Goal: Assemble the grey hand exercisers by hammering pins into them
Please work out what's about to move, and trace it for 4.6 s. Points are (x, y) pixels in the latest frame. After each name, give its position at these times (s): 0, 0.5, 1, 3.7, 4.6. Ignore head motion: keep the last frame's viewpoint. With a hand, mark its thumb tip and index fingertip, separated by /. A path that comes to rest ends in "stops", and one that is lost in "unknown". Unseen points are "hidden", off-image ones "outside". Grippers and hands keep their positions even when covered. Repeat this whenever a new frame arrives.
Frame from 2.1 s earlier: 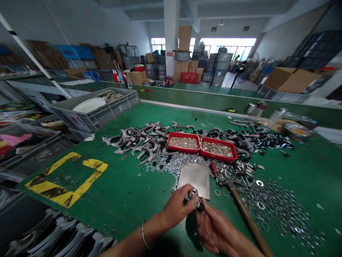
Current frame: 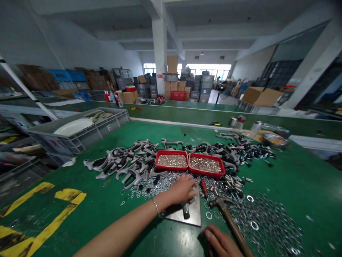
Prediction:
grey and black T-shaped exerciser handle: (184, 207) (182, 205) (182, 205) (189, 210) (199, 248)
hammer with wooden handle: (231, 223) (230, 224) (230, 226) hidden (228, 234)
small metal spring: (191, 200) (191, 200) (191, 200) (202, 203) hidden
left hand: (196, 192)/(195, 187) (204, 165)/(203, 162) (184, 189)/(186, 187) (138, 162)/(136, 159) (184, 221)/(189, 224)

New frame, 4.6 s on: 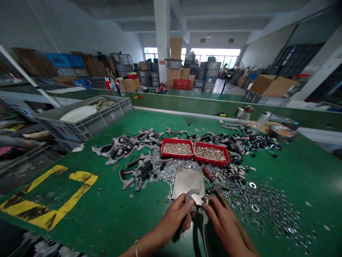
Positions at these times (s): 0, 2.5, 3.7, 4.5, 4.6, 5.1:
grey and black T-shaped exerciser handle: (205, 225) (189, 190) (188, 192) (191, 190) (190, 190) (184, 192)
grey and black hooked exerciser handle: (186, 205) (188, 178) (188, 173) (190, 174) (189, 174) (194, 191)
hammer with wooden handle: (232, 214) (232, 214) (223, 199) (199, 184) (202, 182) (227, 187)
left hand: (192, 202)/(196, 204) (206, 152)/(206, 151) (189, 178)/(189, 181) (191, 192)/(186, 171) (191, 192)/(185, 170) (183, 184)/(183, 176)
right hand: (205, 204)/(204, 203) (206, 171)/(207, 175) (224, 203)/(229, 204) (199, 181)/(200, 186) (200, 183)/(202, 192) (221, 183)/(225, 187)

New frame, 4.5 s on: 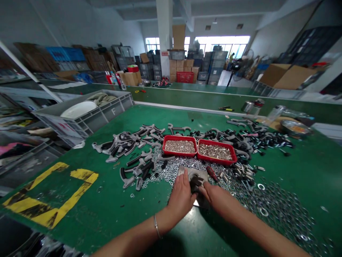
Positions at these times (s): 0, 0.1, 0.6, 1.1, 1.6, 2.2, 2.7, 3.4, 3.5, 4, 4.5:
grey and black T-shaped exerciser handle: (193, 191) (193, 192) (186, 194) (186, 195) (185, 196) (186, 197) (186, 191) (186, 191) (186, 191) (186, 191) (186, 195)
grey and black hooked exerciser handle: (192, 175) (192, 175) (197, 193) (197, 192) (197, 195) stops
hammer with wooden handle: (203, 188) (206, 186) (233, 191) (239, 203) (245, 216) stops
red-handled screwdriver: (213, 174) (213, 174) (213, 174) (214, 167) (202, 169) (201, 165) (205, 170) stops
left hand: (194, 194)/(189, 171) (194, 194)/(188, 171) (186, 185)/(185, 177) (188, 194)/(187, 183) (189, 193)/(187, 182) (189, 193)/(188, 182) (196, 156)/(197, 157) (178, 146)/(179, 146) (176, 145)/(177, 147) (175, 144)/(177, 144) (190, 181)/(189, 182)
right hand: (203, 184)/(204, 189) (204, 186)/(205, 195) (227, 185)/(230, 190) (210, 168)/(211, 170) (198, 170)/(199, 172) (199, 162)/(198, 169) (222, 160)/(221, 162) (190, 149)/(191, 150) (187, 149)/(189, 148) (192, 146)/(193, 148) (197, 184)/(199, 187)

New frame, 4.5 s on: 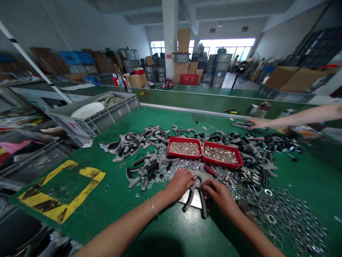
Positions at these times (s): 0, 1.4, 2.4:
grey and black hooked exerciser handle: (202, 196) (200, 188) (202, 198)
left hand: (195, 182)/(195, 183) (186, 168)/(188, 170) (193, 183)/(197, 184)
right hand: (203, 185)/(204, 189) (201, 186)/(196, 189) (200, 187)/(197, 189)

